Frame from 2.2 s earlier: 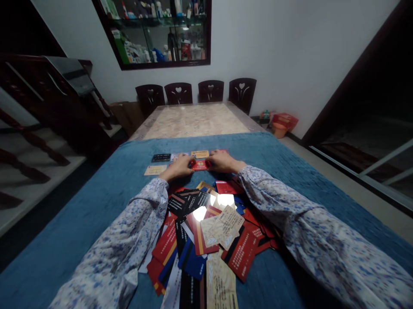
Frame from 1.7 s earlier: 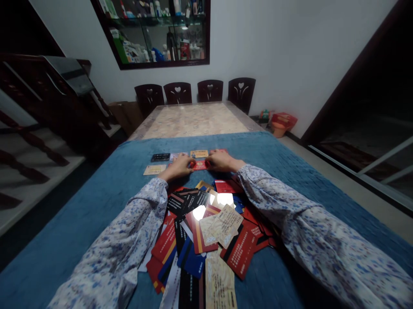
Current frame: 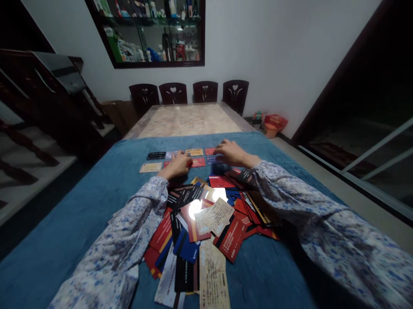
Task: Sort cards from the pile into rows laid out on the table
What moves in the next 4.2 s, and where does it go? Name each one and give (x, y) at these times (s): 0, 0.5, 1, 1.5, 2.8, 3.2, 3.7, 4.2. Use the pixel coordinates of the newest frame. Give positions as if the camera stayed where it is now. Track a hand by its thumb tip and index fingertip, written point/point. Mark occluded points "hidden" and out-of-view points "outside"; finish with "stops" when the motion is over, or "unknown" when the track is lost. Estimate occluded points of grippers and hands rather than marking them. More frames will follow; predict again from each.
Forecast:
left hand: (186, 169)/(191, 168) (199, 166)/(205, 162) (221, 174)/(231, 170) (237, 181)/(248, 180) (235, 180)/(237, 183) (233, 173)/(239, 175) (231, 173)/(241, 169) (228, 176)/(242, 165)
right hand: (217, 159)/(213, 157) (231, 162)/(228, 161) (250, 170)/(243, 168) (254, 174)/(244, 172) (248, 180)/(244, 178) (254, 174)/(246, 173) (254, 172)/(246, 168) (252, 177)/(245, 167)

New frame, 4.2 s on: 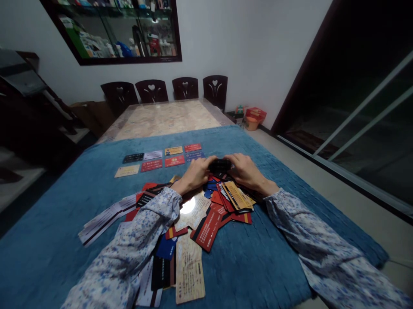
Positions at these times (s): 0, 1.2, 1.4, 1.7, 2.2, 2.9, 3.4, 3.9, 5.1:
black card with white text: (221, 164) (187, 158) (173, 157) (155, 158) (139, 157) (131, 159) stops
left hand: (206, 172)/(218, 160) (179, 166)/(186, 151) (166, 166)/(172, 153) (151, 166)/(156, 155) (133, 165)/(140, 155) (126, 165)/(133, 157) (126, 166)/(134, 159) (128, 166)/(135, 159) (135, 153)/(139, 151)
right hand: (228, 170)/(221, 161) (198, 165)/(193, 151) (186, 164)/(182, 152) (169, 164)/(168, 154) (151, 162)/(151, 154) (142, 163)/(143, 157) (142, 164)/(143, 158) (142, 163)/(143, 159) (142, 151)/(144, 151)

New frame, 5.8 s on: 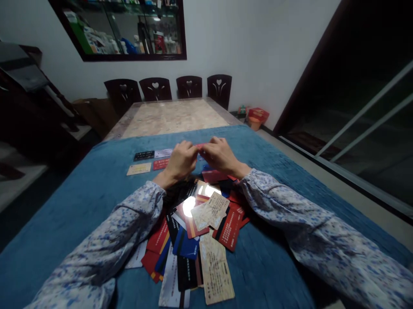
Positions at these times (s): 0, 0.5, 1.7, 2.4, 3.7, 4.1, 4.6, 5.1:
red card with white text: hidden hidden hidden (267, 180) (268, 176) (267, 174) stops
left hand: (194, 153)/(197, 155) (225, 159)/(226, 161) (270, 191)/(266, 189) (259, 189)/(251, 185) (247, 177)/(258, 173) (245, 175)/(258, 168) (248, 178)/(257, 167) (245, 177)/(259, 162)
right hand: (199, 153)/(199, 153) (233, 159)/(232, 162) (274, 183)/(260, 176) (269, 191)/(262, 182) (273, 178)/(265, 172) (269, 179)/(263, 169) (268, 180)/(262, 167) (268, 179)/(266, 163)

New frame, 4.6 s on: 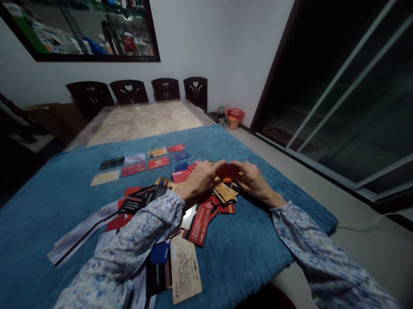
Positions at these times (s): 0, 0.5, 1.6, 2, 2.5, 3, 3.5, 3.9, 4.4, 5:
red card with white text: (228, 170) (229, 168) (205, 156) (192, 149) (178, 144) (174, 143) (174, 146) stops
left hand: (217, 176)/(225, 164) (214, 175)/(225, 160) (196, 164)/(202, 153) (185, 159)/(190, 148) (172, 153)/(175, 146) (169, 153)/(171, 149) (171, 154)/(172, 152) stops
right hand: (234, 175)/(228, 164) (233, 175)/(230, 161) (215, 163)/(208, 150) (203, 157)/(197, 147) (190, 149)/(185, 146) (186, 148)/(184, 148) stops

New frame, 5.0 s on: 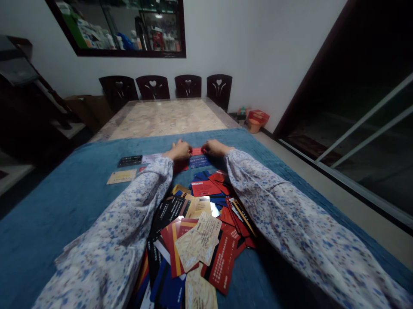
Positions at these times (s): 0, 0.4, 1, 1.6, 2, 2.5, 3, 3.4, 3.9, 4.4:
left hand: (190, 155)/(192, 155) (190, 153)/(192, 154) (195, 152)/(198, 150) (213, 166)/(218, 161) (225, 182)/(229, 179) (227, 187)/(235, 184) (230, 191)/(229, 186) (230, 190)/(224, 188) (225, 187)/(224, 193) (221, 183)/(225, 189)
right hand: (208, 152)/(202, 153) (211, 151)/(204, 149) (224, 145)/(218, 147) (235, 162)/(231, 165) (241, 174)/(235, 173) (237, 178)/(230, 175) (237, 180)/(233, 180) (235, 182)/(233, 181) (234, 186)/(231, 184) (236, 180)/(231, 181)

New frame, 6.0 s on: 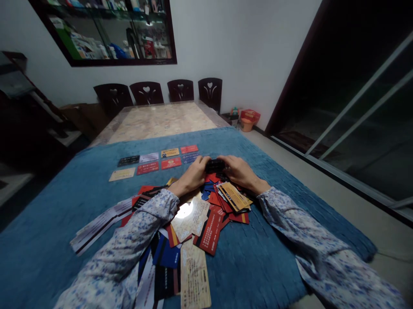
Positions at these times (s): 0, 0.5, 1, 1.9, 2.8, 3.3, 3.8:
black card with white text: (216, 165) (215, 164) (214, 162) (203, 163) (186, 164) (175, 163) (162, 162)
left hand: (206, 172)/(214, 163) (203, 173)/(213, 159) (203, 168)/(211, 160) (191, 172)/(198, 159) (177, 174)/(179, 162) (167, 172)/(169, 161) (153, 171)/(155, 161)
right hand: (224, 169)/(215, 159) (224, 169)/(216, 157) (223, 169)/(217, 156) (210, 169)/(206, 156) (197, 170)/(189, 160) (185, 168)/(179, 159) (170, 167)/(166, 158)

